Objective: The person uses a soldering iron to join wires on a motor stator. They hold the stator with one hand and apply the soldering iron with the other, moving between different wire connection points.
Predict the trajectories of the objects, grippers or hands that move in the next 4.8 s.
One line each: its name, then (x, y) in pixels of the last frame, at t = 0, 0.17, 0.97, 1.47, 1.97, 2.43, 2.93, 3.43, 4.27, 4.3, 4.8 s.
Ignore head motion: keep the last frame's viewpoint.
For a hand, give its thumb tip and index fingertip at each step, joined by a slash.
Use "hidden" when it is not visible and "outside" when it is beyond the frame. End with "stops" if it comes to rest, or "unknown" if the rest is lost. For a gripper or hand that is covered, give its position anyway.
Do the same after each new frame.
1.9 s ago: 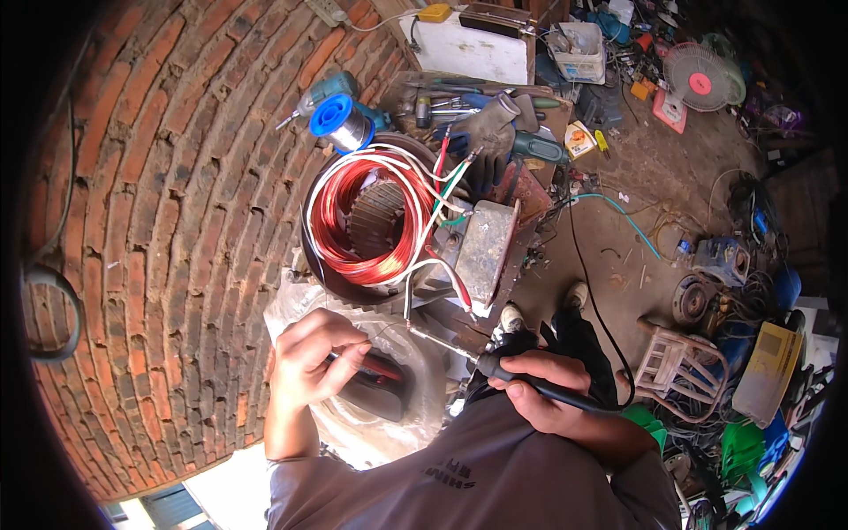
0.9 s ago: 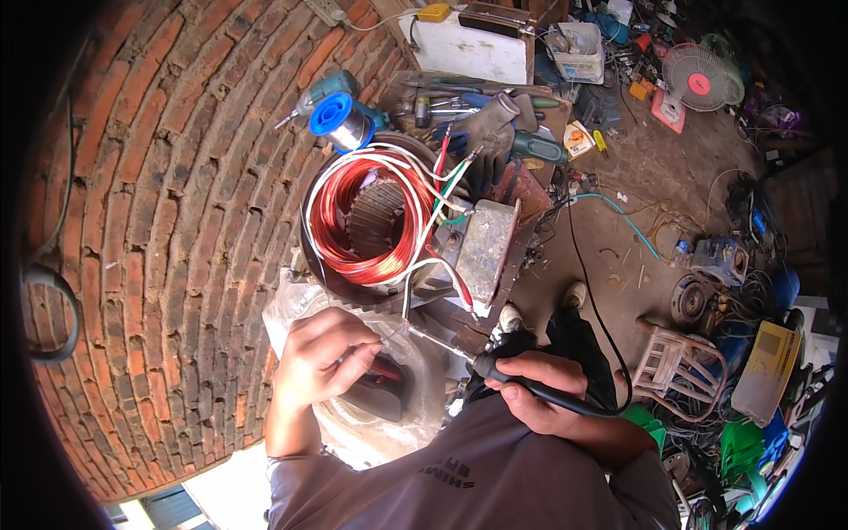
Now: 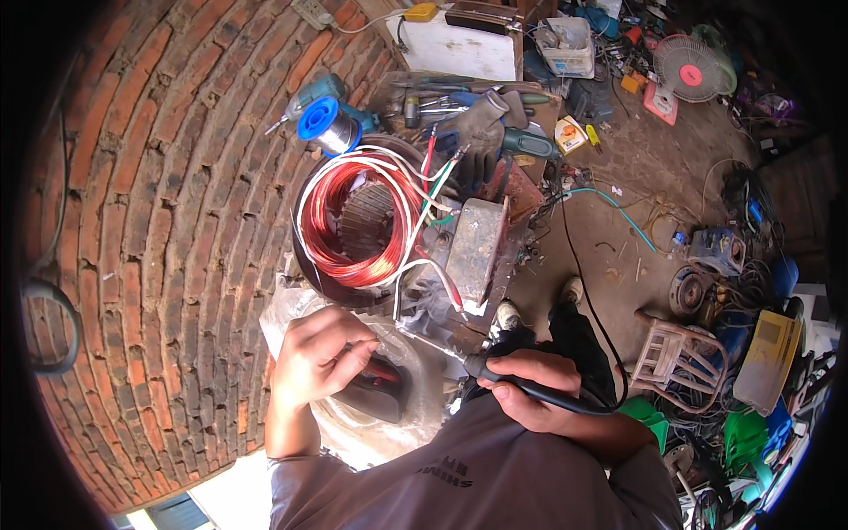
black-handled soldering iron: (478, 366) (478, 366) (474, 366) (473, 365) (472, 365) (472, 364) (471, 364) (469, 365) (465, 376) stops
length of thin solder wire: (326, 305) (326, 304) (328, 301) (328, 299) (328, 295) (317, 290) stops
left hand: (370, 346)/(368, 339) (372, 347)/(369, 341) (374, 343)/(370, 336) (373, 342)/(368, 333) (368, 339)/(363, 330) (347, 332)/(343, 328) (353, 324)/(348, 323) (355, 324)/(350, 321) stops

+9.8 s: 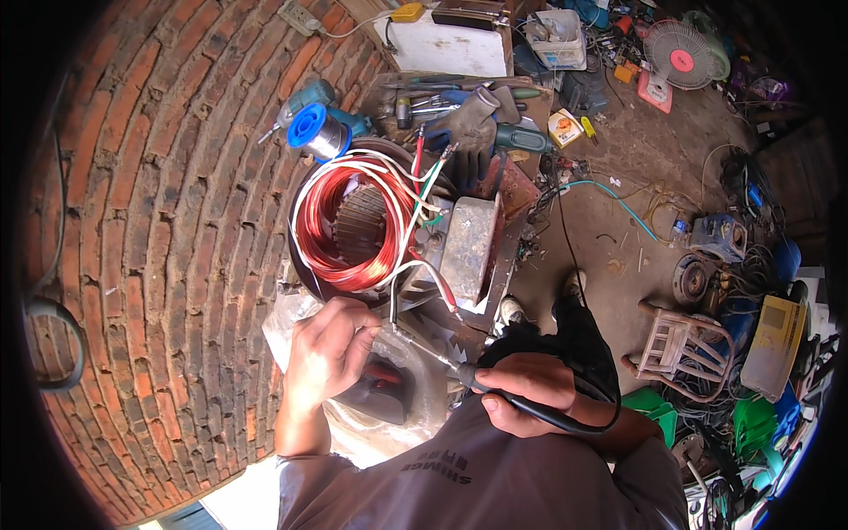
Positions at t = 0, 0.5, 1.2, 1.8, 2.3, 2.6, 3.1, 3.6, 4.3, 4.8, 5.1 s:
left hand: (375, 328)/(368, 322) (376, 333)/(369, 328) (358, 336)/(354, 331) (357, 338)/(353, 333) (365, 335)/(357, 328) (364, 334)/(359, 326) stops

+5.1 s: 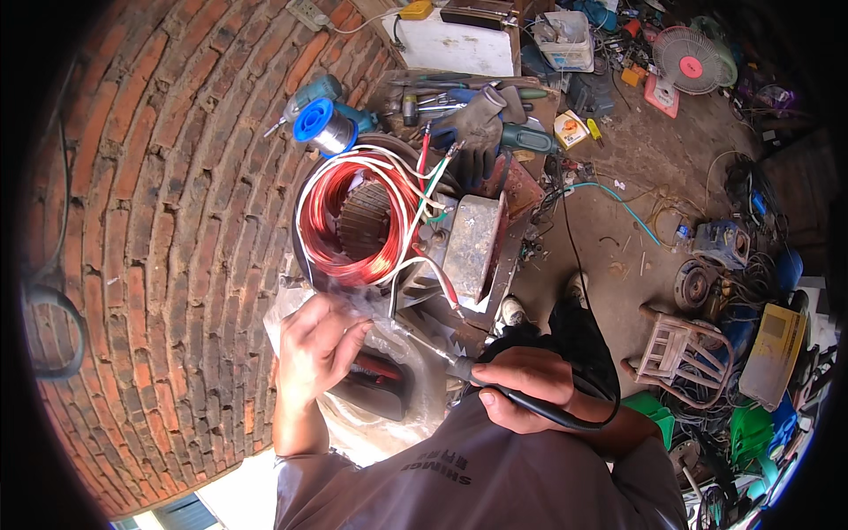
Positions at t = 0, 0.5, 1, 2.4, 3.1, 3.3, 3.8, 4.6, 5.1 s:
black-handled soldering iron: (465, 368) (465, 368) (465, 369) (520, 121) outside outside outside (318, 247) (278, 164)
length of thin solder wire: (313, 289) (313, 289) (316, 293) (365, 371) (170, 101) hidden (206, 353) (347, 323) (414, 367)
left hand: (365, 324)/(361, 317) (364, 323)/(361, 316) (366, 328)/(363, 320) (365, 397)/(367, 394) (121, 157)/(138, 137) unknown
right hand: (479, 390)/(477, 368) (478, 390)/(477, 368) (479, 391)/(477, 369) (536, 87)/(511, 85) outside outside outside (379, 305)/(333, 279) (234, 106)/(263, 151)

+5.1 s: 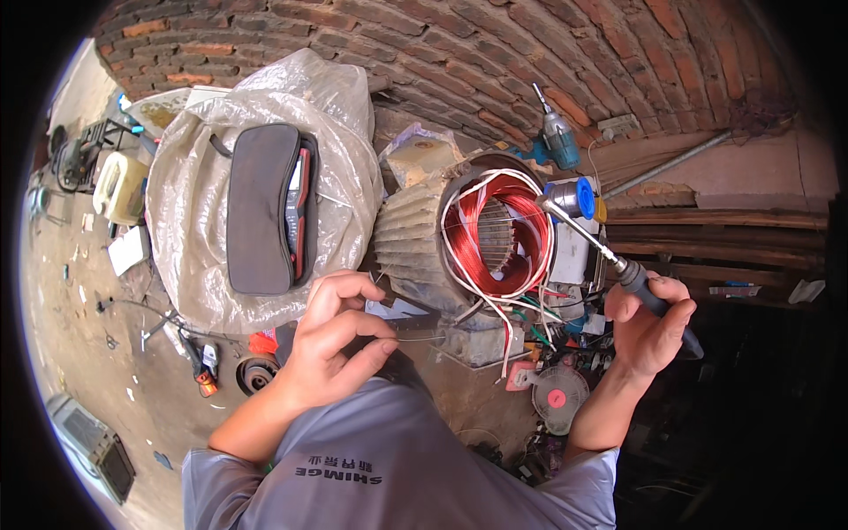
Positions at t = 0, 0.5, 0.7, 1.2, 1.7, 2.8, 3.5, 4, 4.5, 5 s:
black-handled soldering iron: (633, 278) (558, 228) (537, 228) (525, 233) (525, 240) (514, 244) (511, 245) (507, 246) (507, 240) (508, 238)
length of thin solder wire: (395, 338) (390, 317) (397, 321) (401, 334) (404, 336) (409, 335) stops
left hand: (390, 343)/(387, 332) (422, 357)/(411, 352) (431, 356)/(419, 355) (434, 352)/(424, 360) (436, 351)/(427, 359) (442, 346)/(433, 359) (446, 342)/(435, 351) (440, 339)/(432, 353) (445, 341)/(435, 350) (448, 340)/(436, 351)
right hand: (685, 317)/(648, 278) (581, 221)/(565, 209) (551, 212)/(538, 207) (541, 223)/(527, 213) (543, 231)/(529, 223) (537, 237)/(520, 227) (535, 238)/(517, 227) (530, 237)/(512, 228) (527, 227)/(511, 220) unknown

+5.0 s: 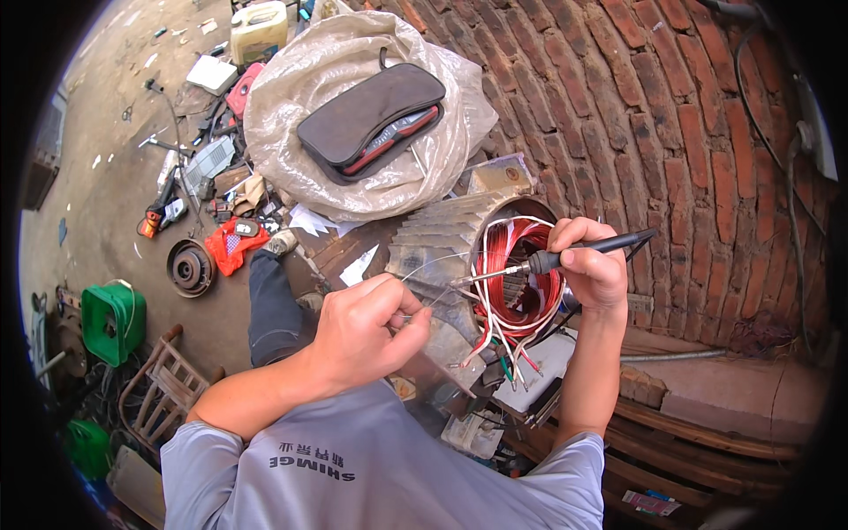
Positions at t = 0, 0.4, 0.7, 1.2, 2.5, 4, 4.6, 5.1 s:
left hand: (425, 315)/(406, 316) (427, 314)/(411, 314) (430, 313)/(413, 313) (430, 309)/(413, 311) (421, 310)/(416, 302) (428, 304)/(422, 298) (408, 307)/(410, 298) (416, 308)/(416, 301)

